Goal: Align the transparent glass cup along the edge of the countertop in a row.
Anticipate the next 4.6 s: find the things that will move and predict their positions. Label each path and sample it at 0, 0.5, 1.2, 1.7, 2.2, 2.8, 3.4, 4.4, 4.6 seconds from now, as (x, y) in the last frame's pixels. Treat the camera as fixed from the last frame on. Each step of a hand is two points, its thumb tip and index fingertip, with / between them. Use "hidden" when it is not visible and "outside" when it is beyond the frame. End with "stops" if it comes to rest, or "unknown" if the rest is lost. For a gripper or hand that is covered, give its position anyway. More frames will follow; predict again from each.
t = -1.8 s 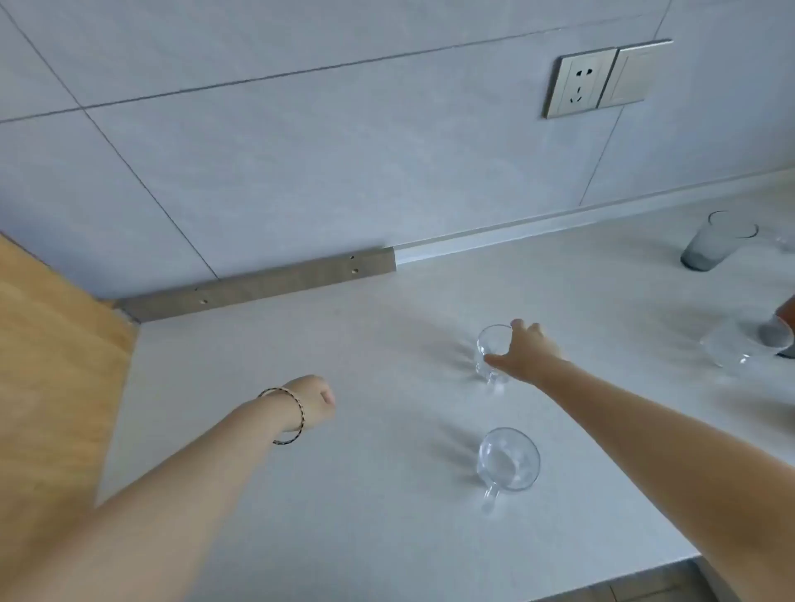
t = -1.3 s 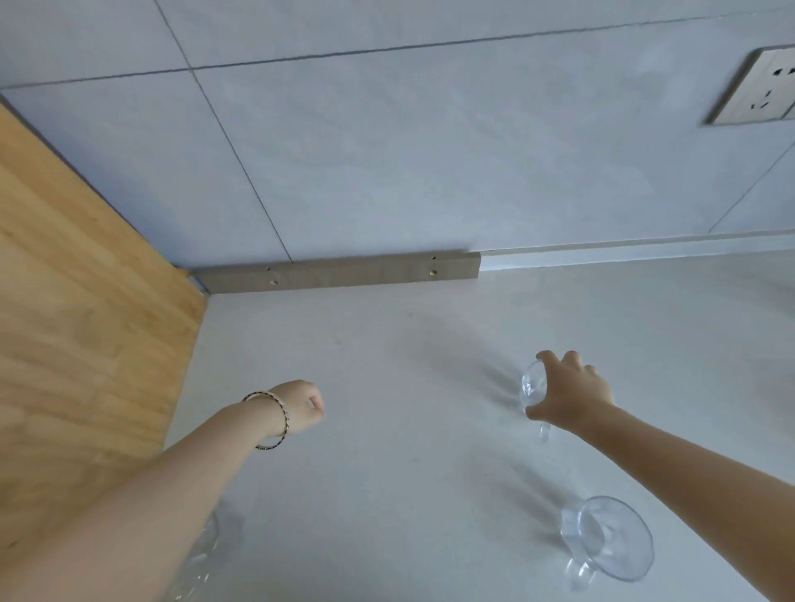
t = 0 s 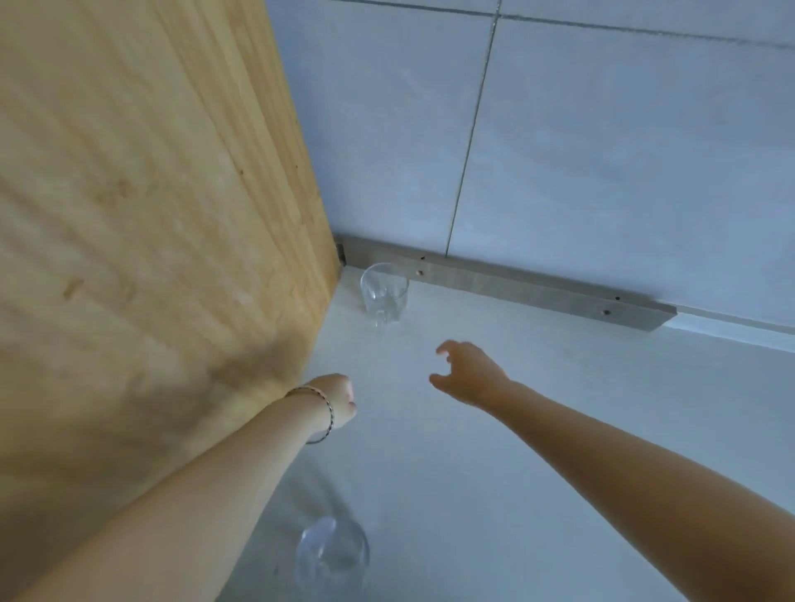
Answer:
clear glass mug: (332, 557) (343, 532) (468, 329) (482, 306) (473, 304) stops
clear glass mug: outside outside outside outside outside outside (629, 437) (544, 324) (544, 324)
left hand: (345, 398)/(348, 404) (381, 580)/(340, 508) (479, 361)/(479, 307) (480, 318)/(499, 284) (525, 484)/(523, 476) (598, 561)/(585, 557) (470, 442)/(474, 448) (523, 455)/(529, 459) (663, 506)/(668, 514)
right hand: (430, 374)/(439, 346) (532, 509)/(522, 485) (593, 451)/(582, 435) (566, 407)/(559, 398) (674, 499)/(661, 478) outside (632, 458)/(650, 398) (718, 525)/(708, 493) outside

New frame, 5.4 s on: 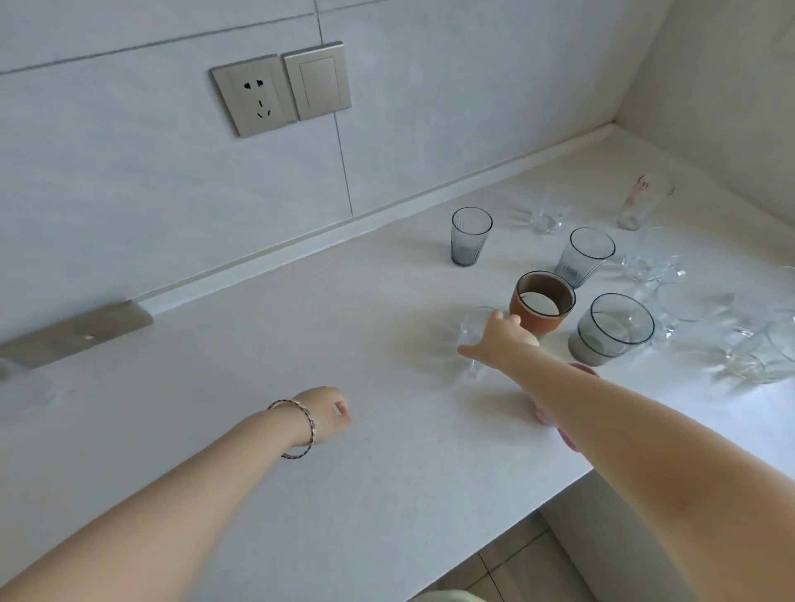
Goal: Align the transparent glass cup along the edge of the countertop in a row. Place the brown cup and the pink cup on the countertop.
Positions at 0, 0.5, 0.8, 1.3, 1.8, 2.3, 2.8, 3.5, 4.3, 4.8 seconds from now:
clear glass mug: (478, 338) (377, 349) (173, 388) (80, 356) (93, 356) stops
brown glass cup with orange band: (540, 304) (540, 304) (540, 304) (540, 304) (540, 304) (540, 304) (528, 309) (332, 365) (180, 315) (184, 315)
left hand: (345, 411)/(345, 413) (202, 451)/(211, 450) (30, 515)/(47, 508) outside (30, 494)/(49, 487) (267, 413)/(273, 412) (378, 397)/(382, 400) (194, 475)/(200, 475) (79, 486)/(86, 484) (221, 434)/(228, 430)
right hand: (460, 346)/(499, 314) (368, 373)/(379, 338) (150, 419)/(164, 353) (61, 382)/(76, 331) (148, 399)/(165, 357) (398, 361)/(403, 343) (524, 323)/(529, 274) (317, 385)/(306, 331) (143, 328)/(175, 273) (373, 379)/(381, 364)

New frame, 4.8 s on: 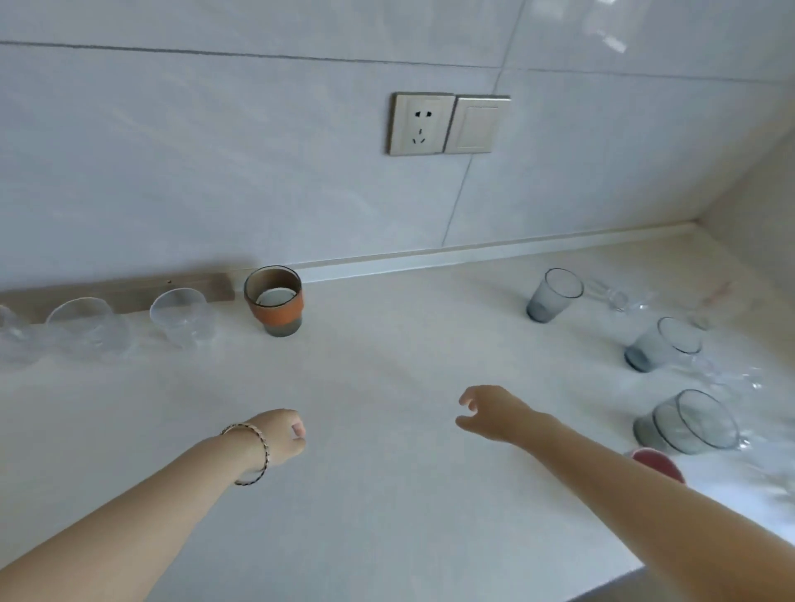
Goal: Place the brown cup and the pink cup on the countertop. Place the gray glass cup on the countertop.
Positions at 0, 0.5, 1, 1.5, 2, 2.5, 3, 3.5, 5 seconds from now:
pink mug: hidden (619, 478) (530, 468) (191, 492) outside outside stops
gray ribbed glass tumbler: (554, 295) (554, 295) (554, 295) (554, 295) (554, 295) (554, 295) (554, 295) (554, 295) (301, 419)
left hand: (300, 431)/(302, 427) (445, 477)/(444, 482) (291, 548)/(295, 552) outside outside outside (79, 492)/(97, 489) (401, 418)/(403, 424) (159, 494)/(167, 492)
right hand: (458, 416)/(461, 401) (649, 527)/(625, 442) (540, 502)/(539, 445) (126, 554)/(182, 473) outside outside (197, 468)/(223, 468) (513, 408)/(511, 392) (282, 450)/(286, 374)

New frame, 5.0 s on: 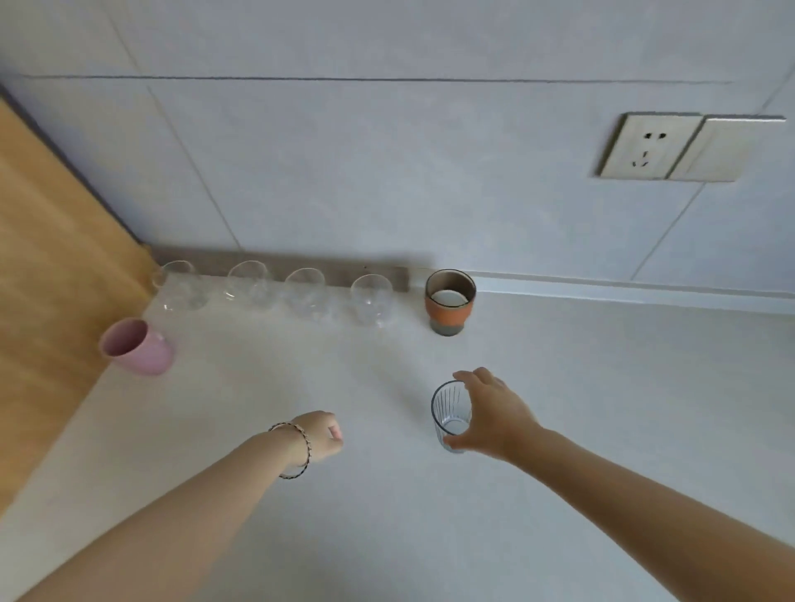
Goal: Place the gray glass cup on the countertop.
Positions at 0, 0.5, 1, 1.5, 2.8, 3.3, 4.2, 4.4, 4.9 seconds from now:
gray ribbed glass tumbler: (453, 416) (225, 355) (215, 338) stops
wide smoky gray glass: hidden hidden hidden hidden outside (419, 428) (285, 345) stops
left hand: (336, 436)/(339, 437) (135, 430)/(146, 433) (143, 424)/(147, 426) (312, 413)/(317, 423) (581, 491)/(582, 501) (293, 453)/(296, 460) (266, 432)/(265, 435) (356, 427)/(357, 430) (684, 515)/(684, 521)
right hand: (440, 438)/(452, 371) (191, 371)/(229, 322) (192, 351)/(224, 314) (409, 443)/(417, 431) outside (396, 446)/(413, 377) (331, 408)/(344, 373) (436, 450)/(444, 430) outside

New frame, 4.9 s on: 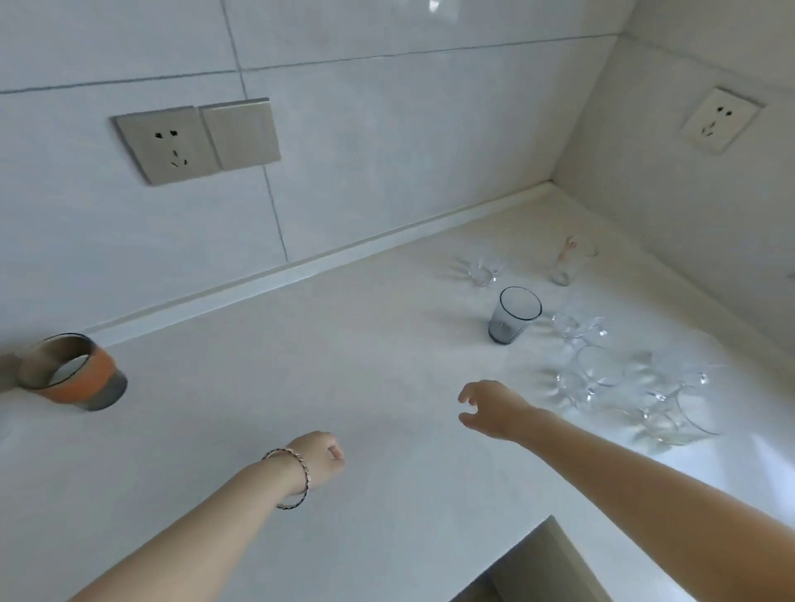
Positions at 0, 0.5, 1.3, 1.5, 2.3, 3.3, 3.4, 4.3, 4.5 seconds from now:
clear glass mug: (590, 375) (588, 371) (275, 468) (123, 523) outside stops
gray ribbed glass tumbler: (513, 315) (513, 315) (513, 315) (513, 315) (513, 315) (513, 315) (508, 316) (381, 383) (268, 426)
left hand: (342, 455)/(342, 460) (410, 422)/(413, 430) (123, 579)/(132, 582) outside outside (412, 422)/(414, 427) (416, 417)/(418, 422) (233, 486)/(238, 490) (94, 567)/(101, 569)
right hand: (462, 412)/(460, 400) (574, 380)/(582, 345) (270, 490)/(250, 429) (108, 556)/(93, 487) outside (535, 351)/(534, 332) (532, 320)/(541, 294) (368, 398)/(368, 342) (232, 454)/(239, 383)

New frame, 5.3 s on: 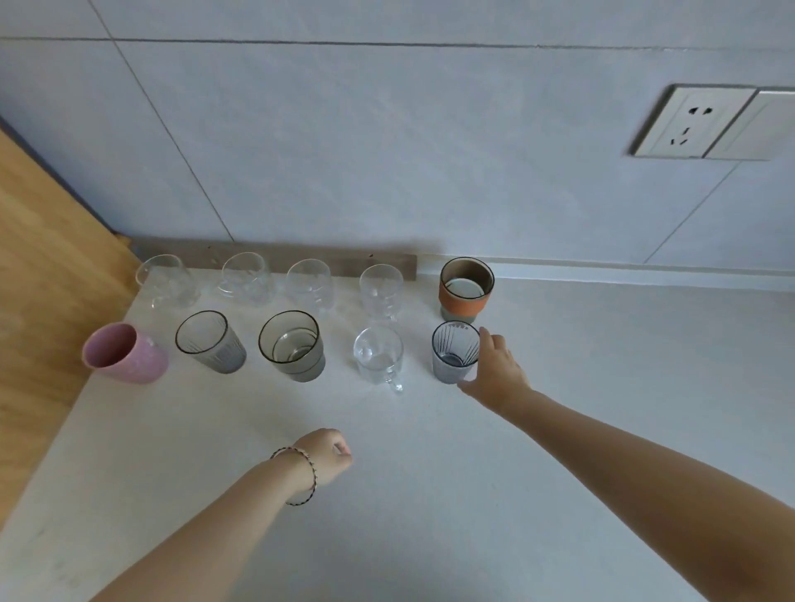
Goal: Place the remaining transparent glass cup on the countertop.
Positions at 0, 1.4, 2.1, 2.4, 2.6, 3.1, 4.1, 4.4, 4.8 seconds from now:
clear glass mug: hidden outside outside outside (472, 592) (207, 469) (70, 439) (70, 439) hidden
left hand: (348, 452)/(349, 457) outside (679, 579)/(688, 589) outside outside (76, 569)/(85, 578) (81, 521)/(105, 515) (255, 517)/(262, 525) outside
right hand: (459, 381)/(481, 330) outside outside outside/(618, 522) outside/(463, 514) (181, 493)/(221, 425) (139, 463)/(190, 447) (382, 563)/(407, 540) outside

